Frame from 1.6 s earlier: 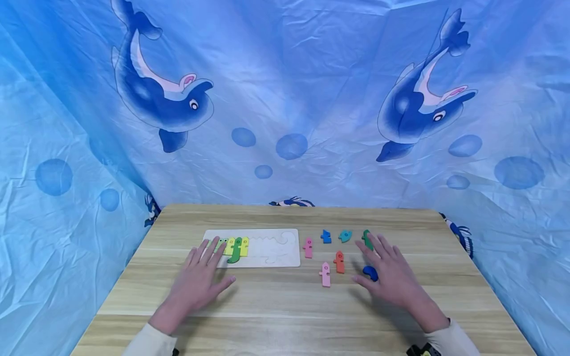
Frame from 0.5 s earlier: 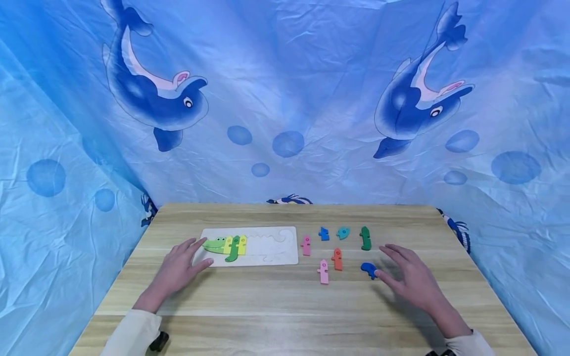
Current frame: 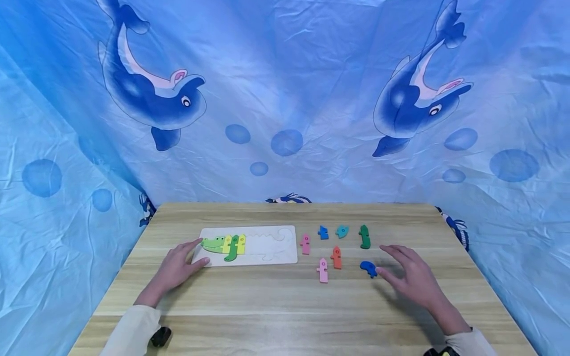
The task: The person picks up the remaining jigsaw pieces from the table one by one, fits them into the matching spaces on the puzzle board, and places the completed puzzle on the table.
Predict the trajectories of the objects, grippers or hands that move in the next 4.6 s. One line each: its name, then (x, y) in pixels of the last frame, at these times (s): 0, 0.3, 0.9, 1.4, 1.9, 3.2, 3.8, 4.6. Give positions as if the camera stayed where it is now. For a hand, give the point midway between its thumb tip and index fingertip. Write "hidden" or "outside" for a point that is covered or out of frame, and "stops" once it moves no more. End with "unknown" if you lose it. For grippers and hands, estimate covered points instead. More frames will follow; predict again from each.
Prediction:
orange puzzle piece: (337, 257) (337, 257) (337, 257) (337, 257) (337, 257) (337, 257) (338, 257) (329, 244)
right hand: (376, 261) (372, 259) (358, 254) (346, 253) (337, 256) (331, 261) (332, 260) (323, 248)

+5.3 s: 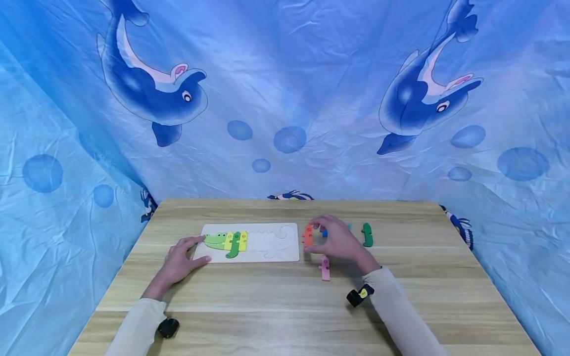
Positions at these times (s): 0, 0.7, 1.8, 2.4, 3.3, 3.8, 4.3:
orange puzzle piece: (308, 235) (287, 232) (257, 235) (252, 239) stops
right hand: (302, 238) (280, 235) (249, 238) (243, 242) stops

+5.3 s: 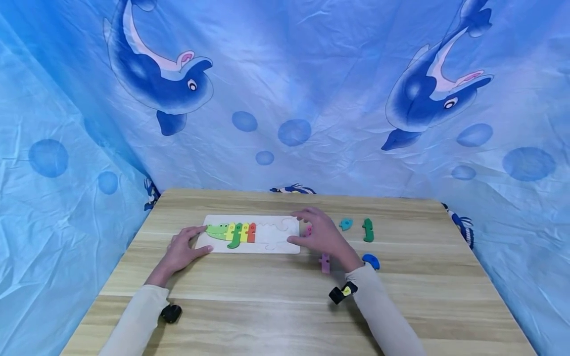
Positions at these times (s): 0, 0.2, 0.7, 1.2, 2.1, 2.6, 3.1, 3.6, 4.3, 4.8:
light pink puzzle piece: (325, 263) (325, 263) (325, 263) (325, 263) (325, 263) (325, 263) (325, 262) (327, 261) (319, 252) (308, 243)
right hand: (284, 229) (296, 229) (318, 238) (323, 253) (321, 265) (319, 265) (319, 265) (319, 265) (312, 254) (302, 246)

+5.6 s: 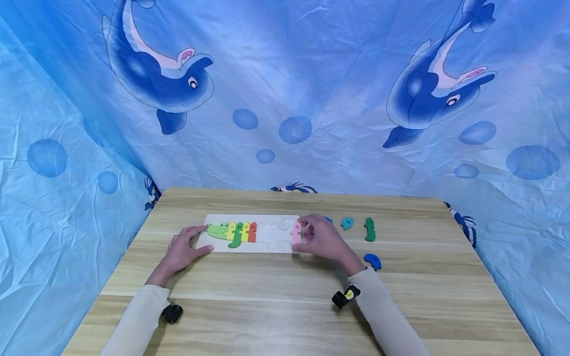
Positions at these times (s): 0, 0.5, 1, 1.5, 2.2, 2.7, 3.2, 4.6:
light pink puzzle piece: (297, 233) (286, 230) (276, 228) (269, 227) (261, 227) (261, 230) stops
right hand: (289, 236) (278, 232) (268, 231) (261, 229) (254, 229) (252, 231) (252, 233) (258, 228)

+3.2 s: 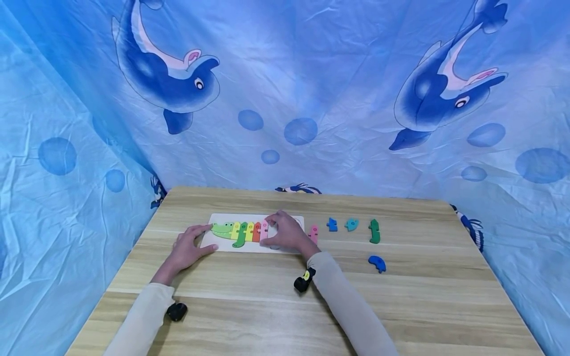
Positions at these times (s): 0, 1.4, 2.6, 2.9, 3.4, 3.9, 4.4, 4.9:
right hand: (256, 233) (262, 228) (308, 229) (312, 231) (311, 233) (310, 235) stops

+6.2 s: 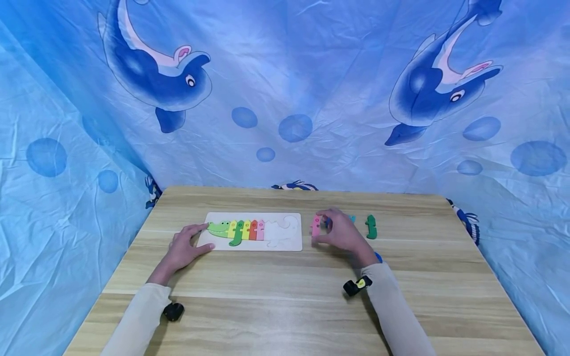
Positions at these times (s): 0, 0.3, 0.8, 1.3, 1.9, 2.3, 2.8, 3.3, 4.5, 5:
darker pink puzzle piece: (316, 226) (313, 225) (303, 221) (292, 219) (279, 220) (272, 223) (269, 227) (268, 229) stops
right hand: (309, 228) (306, 227) (296, 224) (284, 221) (271, 222) (264, 226) (261, 229) (260, 231) (260, 234) (265, 225)

